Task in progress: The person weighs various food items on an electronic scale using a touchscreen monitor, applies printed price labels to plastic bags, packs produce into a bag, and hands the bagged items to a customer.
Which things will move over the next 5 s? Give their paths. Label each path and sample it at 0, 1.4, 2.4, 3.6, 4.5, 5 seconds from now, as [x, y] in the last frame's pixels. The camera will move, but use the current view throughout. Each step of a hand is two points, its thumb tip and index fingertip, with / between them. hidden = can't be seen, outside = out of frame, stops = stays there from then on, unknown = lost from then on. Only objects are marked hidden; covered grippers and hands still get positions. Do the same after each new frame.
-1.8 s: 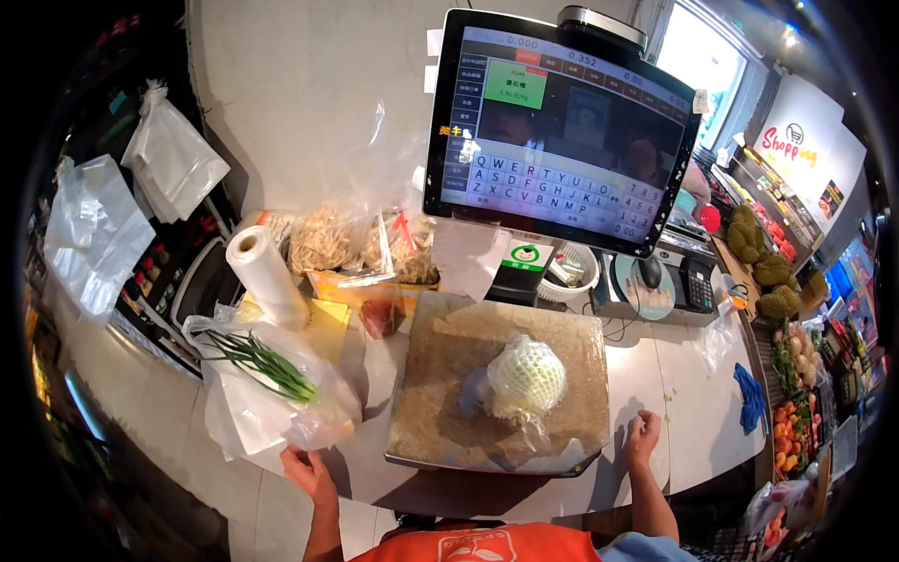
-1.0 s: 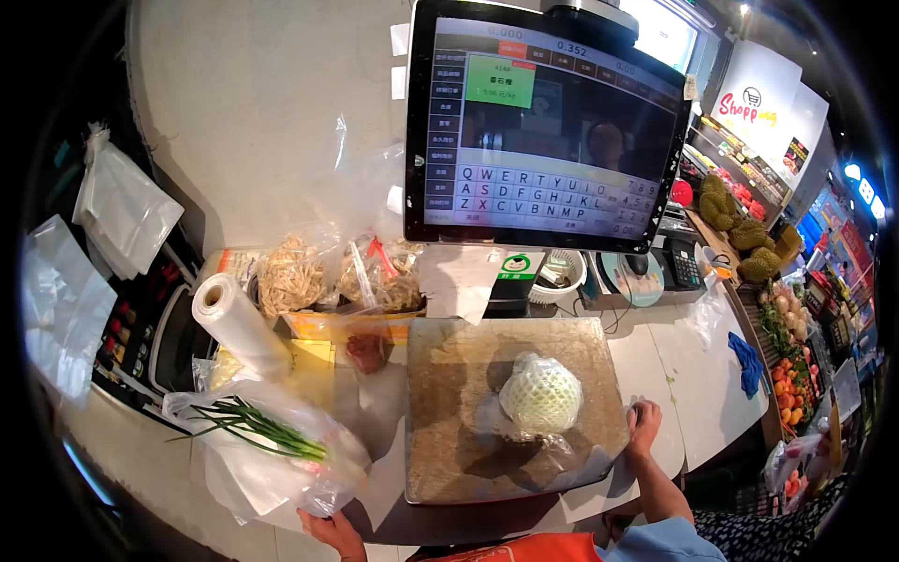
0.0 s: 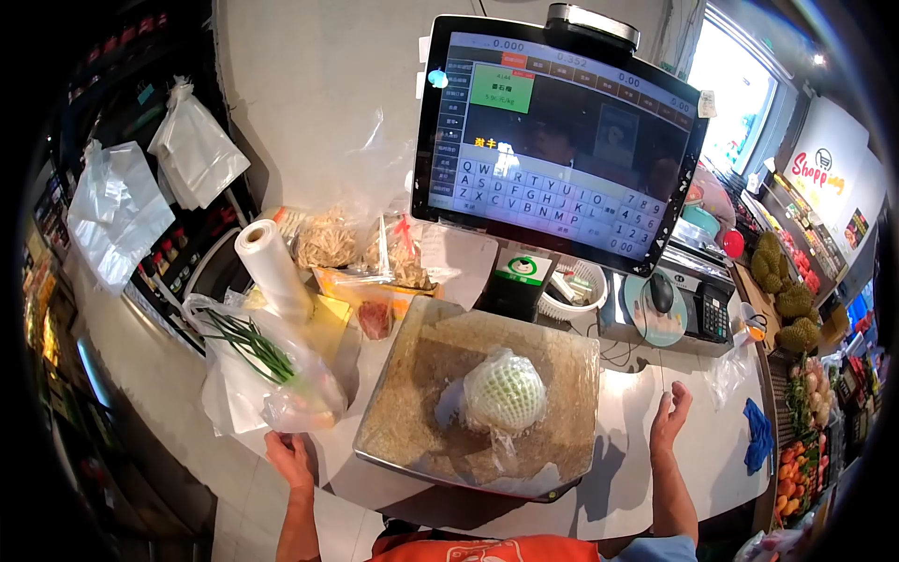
right hand: [668, 396]/[675, 385] [500, 435]/[482, 363] [506, 427]/[487, 369] [622, 384]/[632, 362] [652, 301]/[669, 275] [652, 296]/[662, 276]

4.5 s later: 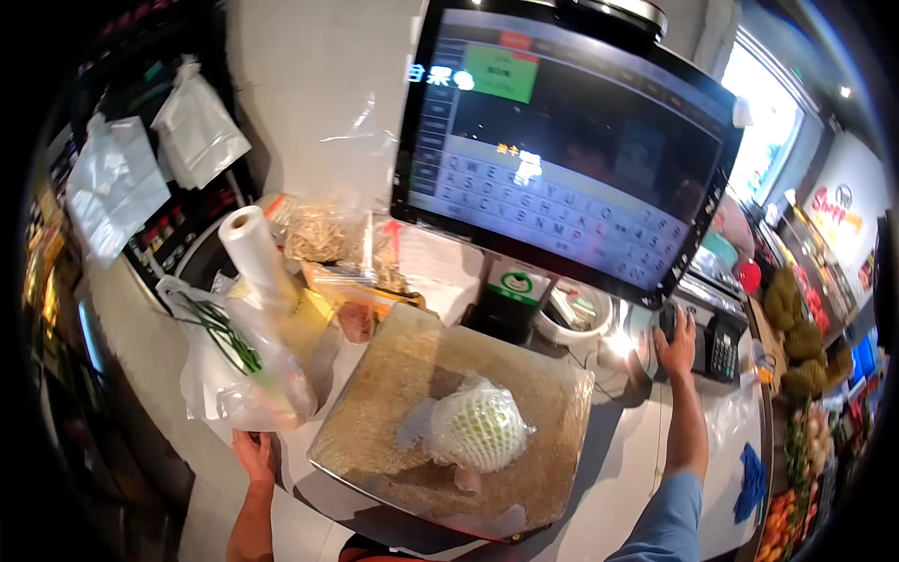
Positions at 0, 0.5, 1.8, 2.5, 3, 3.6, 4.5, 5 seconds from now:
left hand: [262, 429]/[255, 419] [261, 428]/[253, 418] [264, 430]/[252, 419] [263, 430]/[255, 421] [265, 431]/[258, 426] [264, 428]/[257, 425] [242, 446]/[244, 447] [198, 405]/[188, 389]

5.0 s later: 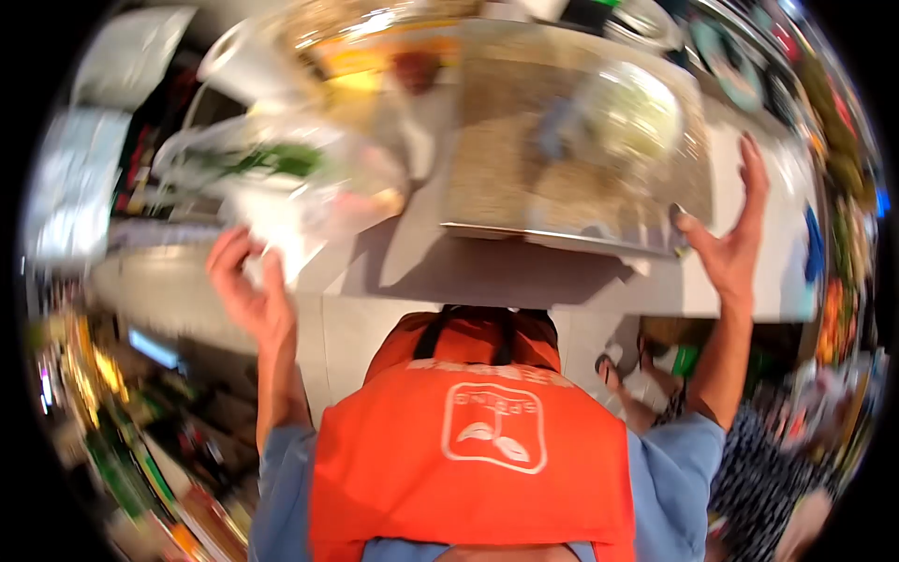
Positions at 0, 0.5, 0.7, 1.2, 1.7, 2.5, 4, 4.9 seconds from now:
guava in white foam net: [628, 115] [618, 101] [630, 103] [347, 90] [267, 198] [249, 191] [306, 187] [300, 186]
clear plastic bag with green onions: [288, 176] [288, 176] [288, 176] [289, 175] [284, 188] [296, 190] [329, 183] [317, 190]
left hand: [271, 251]/[248, 239] [255, 226]/[243, 199] [266, 237]/[263, 206] [255, 252]/[251, 234] [245, 258]/[232, 250] [252, 218]/[246, 212] [338, 225]/[326, 219] [341, 315]/[331, 304]
right hand: [681, 209]/[744, 141] [599, 124]/[602, 43] [606, 124]/[609, 55] [270, 104]/[282, 76] [217, 204]/[232, 204] [247, 204]/[250, 188] [675, 265]/[677, 260] [524, 317]/[527, 310]

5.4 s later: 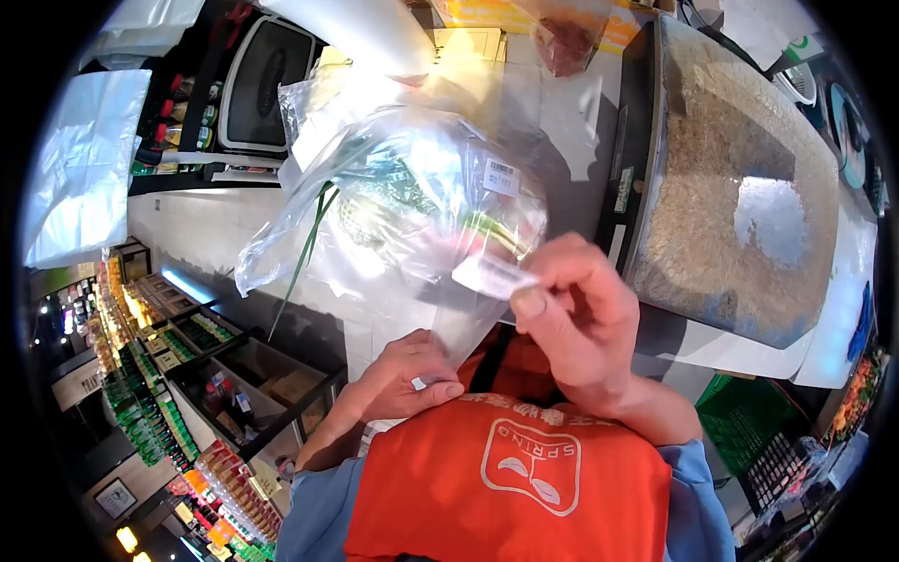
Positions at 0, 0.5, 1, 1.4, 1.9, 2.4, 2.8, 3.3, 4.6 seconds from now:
guava in white foam net: [371, 218] [353, 211] [356, 220] [358, 228] [271, 271] [262, 288] [239, 408] hidden hidden
clear plastic bag with green onions: [407, 218] [393, 220] [395, 228] [402, 230] [307, 265] [293, 292] [275, 438] [359, 510] [242, 489]
white printed price label: [493, 277] [447, 140] [446, 149] [455, 152] hidden hidden hidden hidden hidden
left hand: [461, 393]/[453, 381] [441, 394]/[438, 378] [436, 394]/[434, 382] [437, 396]/[433, 384] [390, 399]/[391, 372] [260, 272]/[243, 263] [171, 387]/[215, 362] [352, 524]/[326, 482] [240, 478]/[227, 494]
right hand: [516, 299]/[529, 294] [470, 147]/[482, 159] [435, 175]/[447, 189] [452, 183]/[487, 184] [410, 378]/[339, 333] [375, 330]/[330, 328] [223, 356]/[165, 366] [306, 483]/[283, 473] [240, 444]/[231, 442]

